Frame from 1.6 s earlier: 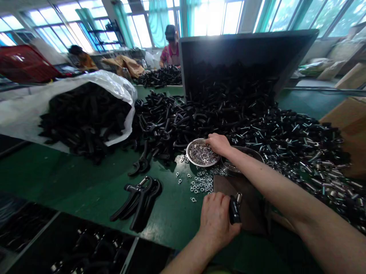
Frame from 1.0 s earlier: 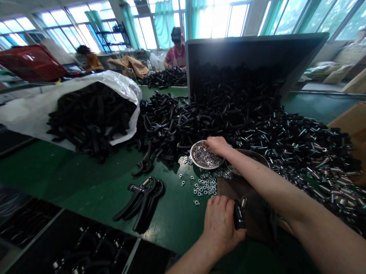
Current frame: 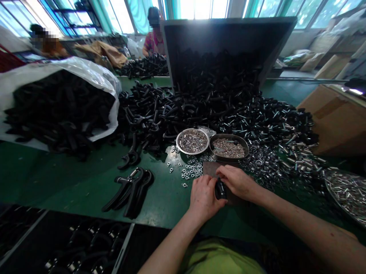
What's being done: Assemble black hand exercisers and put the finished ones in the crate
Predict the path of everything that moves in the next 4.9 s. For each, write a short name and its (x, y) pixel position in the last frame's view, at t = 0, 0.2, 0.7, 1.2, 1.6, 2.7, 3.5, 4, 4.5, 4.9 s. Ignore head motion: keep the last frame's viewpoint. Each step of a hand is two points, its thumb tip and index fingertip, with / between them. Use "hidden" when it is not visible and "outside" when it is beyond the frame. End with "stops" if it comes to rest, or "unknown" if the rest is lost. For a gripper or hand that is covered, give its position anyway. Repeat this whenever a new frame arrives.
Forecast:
black exerciser handle with spring: (220, 190) (220, 191) (223, 191) (209, 184) (214, 190) (219, 189) (220, 189) (231, 193) (241, 201) (236, 203)
black hooked exerciser handle: hidden hidden hidden hidden hidden hidden hidden hidden (134, 151) (174, 178)
wooden-handled hammer: (297, 212) (297, 212) (297, 212) (297, 212) (297, 212) (309, 211) (285, 210) (304, 213) stops
left hand: (225, 201)/(219, 183) (224, 200)/(217, 186) (226, 203)/(225, 179) (212, 173)/(212, 169) (206, 172)/(216, 177) (226, 203)/(219, 182) (227, 203)/(219, 183) (234, 196)/(227, 180) (135, 151)/(139, 154) (175, 156)/(174, 159)
right hand: (223, 178)/(216, 176) (221, 187)/(219, 188) (222, 144)/(222, 144) (229, 145)/(225, 143) (224, 176)/(222, 179) (277, 199)/(276, 194) (261, 195)/(253, 184) (234, 184)/(232, 180) (234, 185)/(230, 182) (240, 181)/(233, 182)

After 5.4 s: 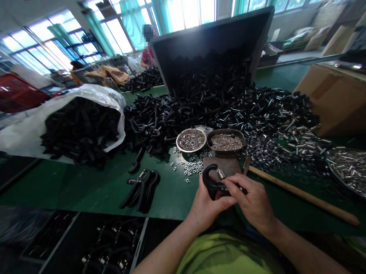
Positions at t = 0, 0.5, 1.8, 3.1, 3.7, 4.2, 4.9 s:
black exerciser handle with spring: (233, 196) (231, 195) (228, 195) (228, 195) (228, 197) (228, 196) (223, 187)
black hooked exerciser handle: (209, 185) (203, 185) (212, 189) (212, 189) (212, 194) (213, 194) (213, 184)
wooden-handled hammer: (296, 192) (296, 192) (296, 192) (296, 192) (292, 191) (271, 183) (302, 202)
left hand: (234, 196)/(216, 177) (222, 195)/(204, 160) (186, 133)/(188, 133) (206, 165)/(204, 168) (219, 178)/(220, 178) (221, 181)/(221, 184) (216, 184)/(218, 177)
right hand: (225, 181)/(222, 185) (224, 178)/(218, 185) (195, 134)/(195, 132) (219, 163)/(220, 166) (252, 174)/(253, 169) (251, 174)/(242, 163) (269, 191)/(263, 180)

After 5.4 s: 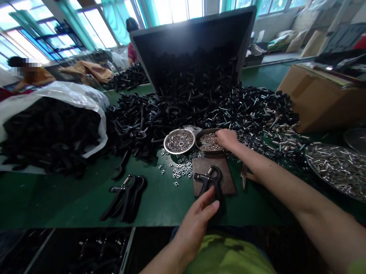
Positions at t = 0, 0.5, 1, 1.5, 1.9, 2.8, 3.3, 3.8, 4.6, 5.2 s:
black exerciser handle with spring: (204, 188) (203, 190) (203, 190) (203, 190) (203, 190) (202, 194) (201, 195) (204, 187) (108, 201) (116, 196)
black hooked exerciser handle: (218, 191) (219, 191) (219, 191) (219, 191) (219, 191) (218, 190) (219, 190) (219, 191) (121, 199) (129, 197)
wooden-handled hammer: (269, 186) (269, 186) (269, 186) (269, 186) (269, 182) (269, 171) (256, 178) (254, 198) (266, 182) (283, 185)
left hand: (216, 201)/(214, 188) (208, 140)/(209, 140) (210, 138)/(210, 138) (199, 160)/(197, 159) (202, 174)/(200, 175) (212, 180)/(209, 176) (212, 179)/(208, 174) (206, 193)/(202, 190) (113, 196)/(111, 194) (119, 200)/(118, 192)
right hand: (216, 138)/(217, 140) (216, 135)/(216, 135) (220, 150)/(219, 150) (213, 166)/(212, 167) (212, 167)/(212, 166) (263, 171)/(257, 161) (239, 171)/(231, 159) (241, 190)/(229, 177) (263, 189)/(258, 174) (223, 117)/(219, 113)

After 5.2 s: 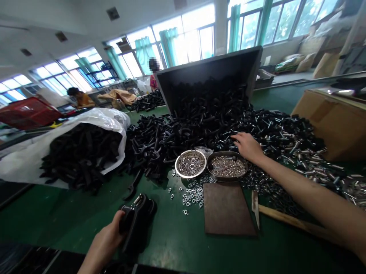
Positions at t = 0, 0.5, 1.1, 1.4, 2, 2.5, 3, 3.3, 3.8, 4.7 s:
black exerciser handle with spring: (124, 221) (117, 220) (115, 224) stops
black hooked exerciser handle: (136, 223) (128, 221) stops
black exerciser handle: hidden (224, 127) (197, 209) (166, 213) (183, 214) (180, 213) (199, 234) (202, 239) (216, 244) (215, 236)
silver coil spring: hidden hidden hidden (292, 162) (287, 155) (251, 201) (222, 235) (222, 226) (223, 223) (222, 219)
left hand: (127, 226)/(126, 216) (119, 218)/(114, 212) (208, 207)/(208, 200) (176, 210)/(175, 206) (181, 217)/(186, 214) (179, 216)/(181, 214) (219, 238)/(216, 227) (217, 237)/(216, 231) (232, 241)/(226, 234) (225, 232)/(224, 231)
right hand: (236, 142)/(232, 138) (230, 127)/(230, 126) (245, 196)/(242, 197) (286, 153)/(286, 155) (286, 157)/(284, 155) (251, 203)/(248, 194) (219, 237)/(220, 231) (221, 226)/(220, 220) (223, 230)/(217, 224) (251, 183)/(252, 186)

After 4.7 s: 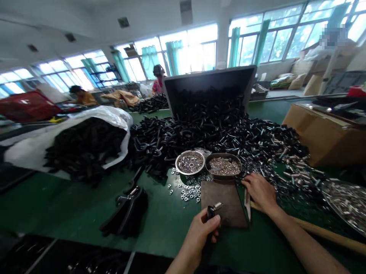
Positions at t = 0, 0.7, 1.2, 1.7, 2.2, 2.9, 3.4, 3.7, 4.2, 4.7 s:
black exerciser handle: (211, 220) (213, 229) (210, 219) (204, 212) (207, 218) (204, 215) (203, 213) (202, 212) (206, 199) (215, 206)
silver coil spring: (217, 206) (217, 208) (217, 201) (201, 191) (199, 194) (200, 197) (198, 194) (198, 192) (207, 184) (219, 193)
adjusting screw with black knob: hidden hidden hidden (253, 147) (211, 204) (211, 211) (207, 205) (210, 204) (211, 197) (216, 206)
left hand: (220, 214)/(219, 217) (210, 202)/(223, 215) (215, 205)/(218, 218) (199, 193)/(207, 203) (202, 199)/(206, 202) (205, 203)/(208, 206) unknown
right hand: (244, 179)/(244, 183) (222, 215)/(212, 197) (237, 183)/(231, 179) (254, 150)/(254, 147) (218, 208)/(212, 205) (214, 203)/(207, 203) (212, 207)/(208, 199) (214, 206)/(209, 197) (215, 195)/(213, 202) (195, 155)/(194, 156)

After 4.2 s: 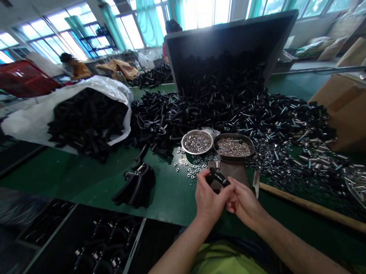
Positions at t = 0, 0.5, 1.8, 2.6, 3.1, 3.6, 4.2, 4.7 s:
wooden-handled hammer: (312, 205) (312, 205) (312, 205) (312, 205) (312, 205) (312, 205) (318, 208) (293, 181)
black exerciser handle: (216, 180) (223, 186) (222, 187) (224, 186) (213, 187) (217, 189) (221, 188) (221, 188)
silver coil spring: (217, 165) (228, 175) hidden (229, 175) (222, 168) (221, 169) (230, 181) (230, 180)
adjusting screw with black knob: (221, 179) (225, 187) (224, 187) (225, 187) (214, 175) (218, 177) (224, 189) (225, 187)
left hand: (227, 184)/(209, 172) (233, 200)/(224, 178) (228, 197)/(220, 180) (229, 198)/(228, 175) (207, 171)/(214, 172) (213, 174)/(219, 174) (228, 202)/(222, 179) (228, 201)/(221, 181)
right hand: (226, 177)/(223, 183) (204, 135)/(202, 136) (223, 180)/(220, 179) (231, 142)/(231, 142) (233, 162)/(232, 161) (228, 177)/(227, 180) (258, 186)/(258, 184) (279, 183)/(268, 171)

